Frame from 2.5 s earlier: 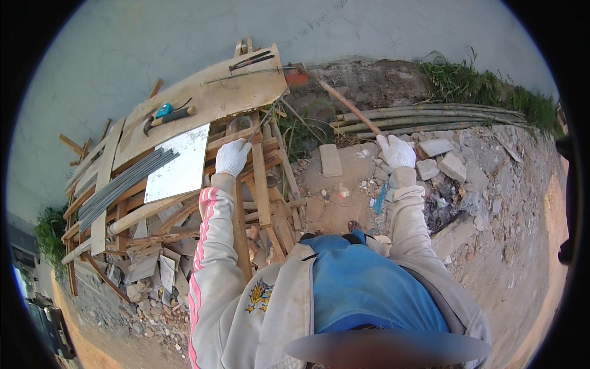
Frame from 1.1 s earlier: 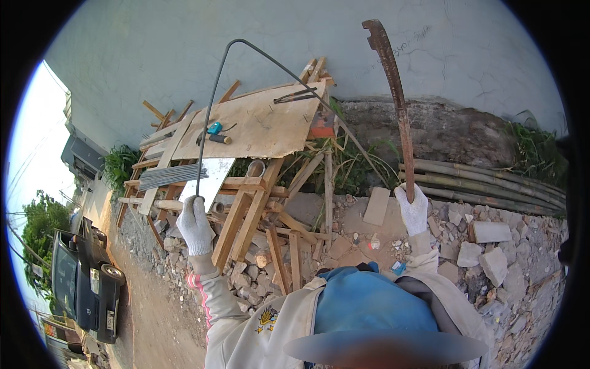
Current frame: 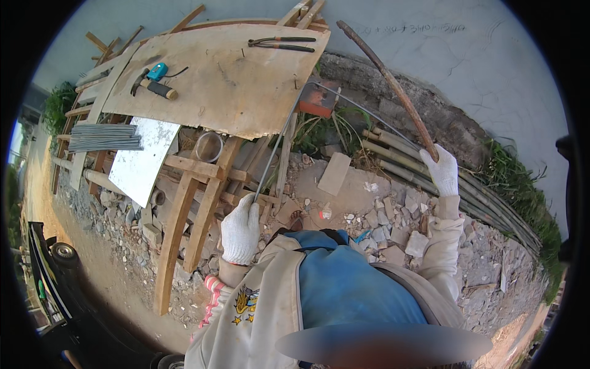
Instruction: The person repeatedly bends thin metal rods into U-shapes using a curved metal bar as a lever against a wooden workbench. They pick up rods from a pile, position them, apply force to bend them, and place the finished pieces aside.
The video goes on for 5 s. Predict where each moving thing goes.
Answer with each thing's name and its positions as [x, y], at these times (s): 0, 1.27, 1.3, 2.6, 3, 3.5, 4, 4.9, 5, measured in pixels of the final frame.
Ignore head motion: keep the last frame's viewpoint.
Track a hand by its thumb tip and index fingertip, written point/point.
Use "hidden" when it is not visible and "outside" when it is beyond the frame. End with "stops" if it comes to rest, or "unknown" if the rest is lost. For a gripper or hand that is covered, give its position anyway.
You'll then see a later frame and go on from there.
thin bent steel rod: [313, 83] [313, 88] [313, 88] [307, 86] [301, 85] [296, 87] [296, 87] [299, 85] [300, 85]
rusty metal bending bar: [398, 90] [403, 95] [403, 96] [407, 78] [382, 111] [374, 97] [367, 91] [373, 105] [375, 107]
left hand: [255, 204]/[253, 195] [230, 189]/[228, 182] [232, 189]/[229, 182] [294, 97]/[290, 95] [288, 96]/[284, 91] stops
right hand: [422, 151]/[431, 154] [419, 164]/[429, 171] [420, 164]/[429, 170] [434, 150]/[442, 154] [435, 135]/[444, 135] [422, 104]/[429, 101] [413, 84]/[417, 82] [426, 117]/[430, 115] [428, 125]/[431, 124]

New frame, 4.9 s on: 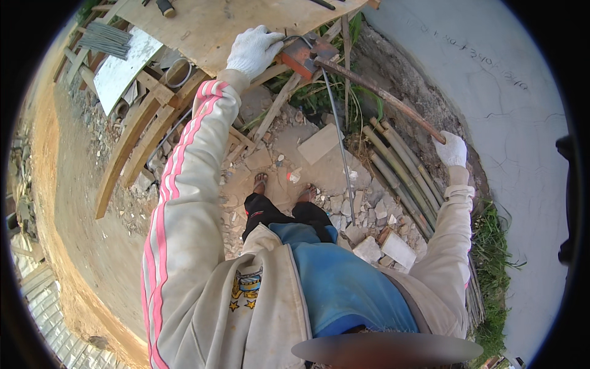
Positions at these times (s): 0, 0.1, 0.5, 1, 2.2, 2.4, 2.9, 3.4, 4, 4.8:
thin bent steel rod: [301, 37] [302, 37] [309, 38] [315, 44] [307, 41] [307, 41] [301, 40] [292, 39] [287, 40] [271, 76]
rusty metal bending bar: [383, 94] [384, 98] [385, 117] [377, 137] [367, 148] [369, 145] [365, 142] [353, 141] [343, 140] [377, 157]
left hand: [280, 43]/[280, 37] [282, 43]/[281, 37] [292, 43]/[290, 34] [310, 51]/[311, 43] [270, 143]/[280, 144] [271, 143]/[281, 144] [254, 157]/[254, 166] [241, 136]/[243, 133] [229, 129]/[233, 127] [228, 131]/[239, 121]
right hand: [433, 137]/[439, 138] [430, 146]/[436, 148] [410, 184]/[417, 187] [376, 214]/[383, 224] [368, 212]/[378, 229] [370, 210]/[380, 226] [363, 212]/[374, 229] [339, 213]/[352, 232] [329, 212]/[341, 231] [300, 178]/[304, 180]

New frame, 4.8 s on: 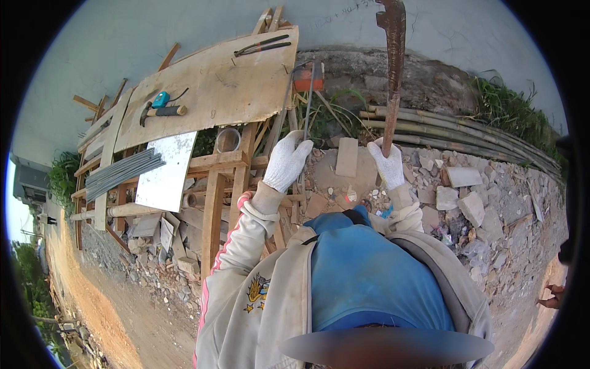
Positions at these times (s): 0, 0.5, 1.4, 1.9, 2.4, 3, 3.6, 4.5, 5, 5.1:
thin bent steel rod: [309, 88] [313, 89] [327, 77] [332, 36] [350, 61] [317, 55] [323, 67] [346, 62] [309, 74] [302, 75]
rusty metal bending bar: [394, 92] [339, 91] [399, 51] outside [458, 25] outside [377, 14] outside [441, 40] [432, 62]
left hand: [308, 139]/[306, 135] [298, 101]/[307, 103] [300, 38]/[315, 33] [327, 17]/[326, 12] [350, 17]/[343, 12] outside [324, 3]/[325, 9] [331, 76]/[325, 77] [271, 67]/[265, 65] [267, 64]/[262, 62]
right hand: [370, 146]/[372, 149] [329, 150]/[326, 133] [330, 107]/[328, 89] [350, 57]/[350, 44] [399, 32]/[390, 29] outside outside outside [401, 40]/[394, 39] [394, 59]/[387, 59]

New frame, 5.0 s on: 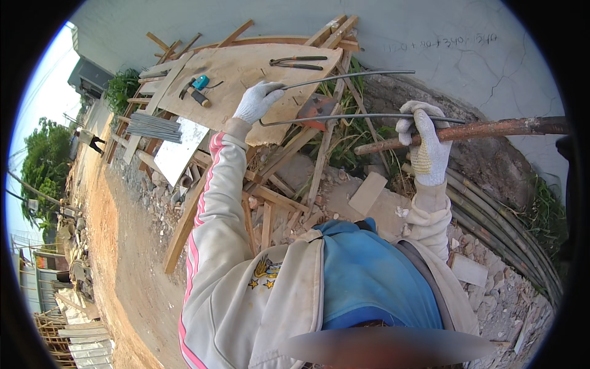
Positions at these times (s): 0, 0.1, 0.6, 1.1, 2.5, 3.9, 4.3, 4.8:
thin bent steel rod: [300, 120] [301, 115] [308, 93] [307, 96] [296, 92] [308, 105] [324, 90] [307, 102]
rusty metal bending bar: [479, 130] [457, 154] [429, 150] [418, 147] [453, 228] [394, 85] [357, 20] [291, 18]
left hand: [282, 94]/[283, 88] [284, 88]/[285, 82] [280, 64]/[278, 60] [270, 82]/[268, 80] [282, 86]/[269, 76] [301, 71]/[305, 67] [305, 62]/[311, 61] [277, 62]/[271, 57]
right hand: [419, 111]/[411, 107] [407, 131]/[398, 128] [394, 138]/[392, 135] [390, 135]/[389, 134] [422, 214]/[420, 221] [366, 86]/[377, 79] [335, 24]/[338, 22] [279, 29]/[278, 28]

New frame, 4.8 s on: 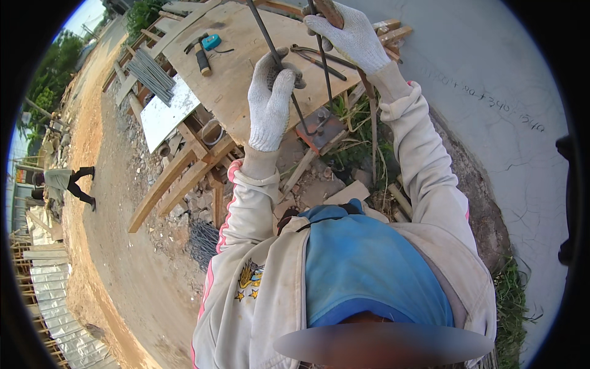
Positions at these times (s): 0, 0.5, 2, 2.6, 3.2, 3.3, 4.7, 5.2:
thin bent steel rod: [306, 129] [307, 132] [288, 124] [307, 94] [308, 89] [308, 89] [307, 100] [307, 102]
rusty metal bending bar: [332, 16] outside [407, 174] [329, 164] [357, 210] [357, 210] [382, 150] [382, 150]
left hand: [288, 71]/[285, 57] [277, 52]/[260, 37] [288, 92]/[292, 86] [298, 89]/[292, 75] [303, 85]/[286, 60] [303, 84]/[286, 60] [298, 83]/[278, 61] unknown
right hand: [309, 25]/[310, 21] [268, 18]/[277, 20] [366, 161]/[363, 155] [298, 178]/[295, 183] [325, 202]/[325, 206] [326, 202]/[326, 206] [400, 155]/[409, 155] [399, 154]/[407, 153]

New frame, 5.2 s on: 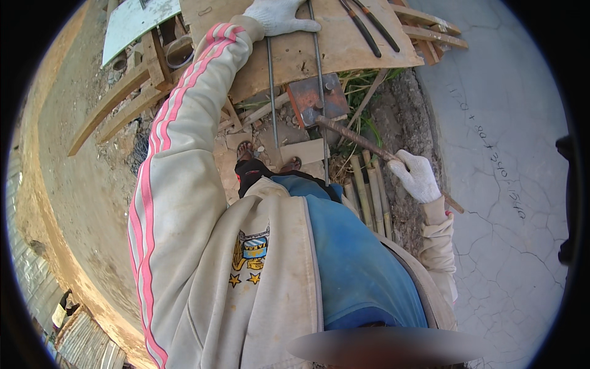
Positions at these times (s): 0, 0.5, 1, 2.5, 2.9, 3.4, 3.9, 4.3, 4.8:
thin bent steel rod: [316, 53] [316, 55] [316, 50] [312, 44] [324, 49] [341, 53] stops
rusty metal bending bar: [373, 149] [370, 155] [375, 154] [374, 160] [367, 183] [358, 197] [368, 202] [363, 203] [351, 204]
right hand: [390, 164]/[397, 165] [384, 173]/[392, 173] [385, 169]/[394, 170] [428, 205]/[433, 215] [397, 253]/[398, 261] [342, 278]/[350, 287] [363, 289]/[371, 291] [362, 301]/[365, 307] [342, 295]/[351, 298]

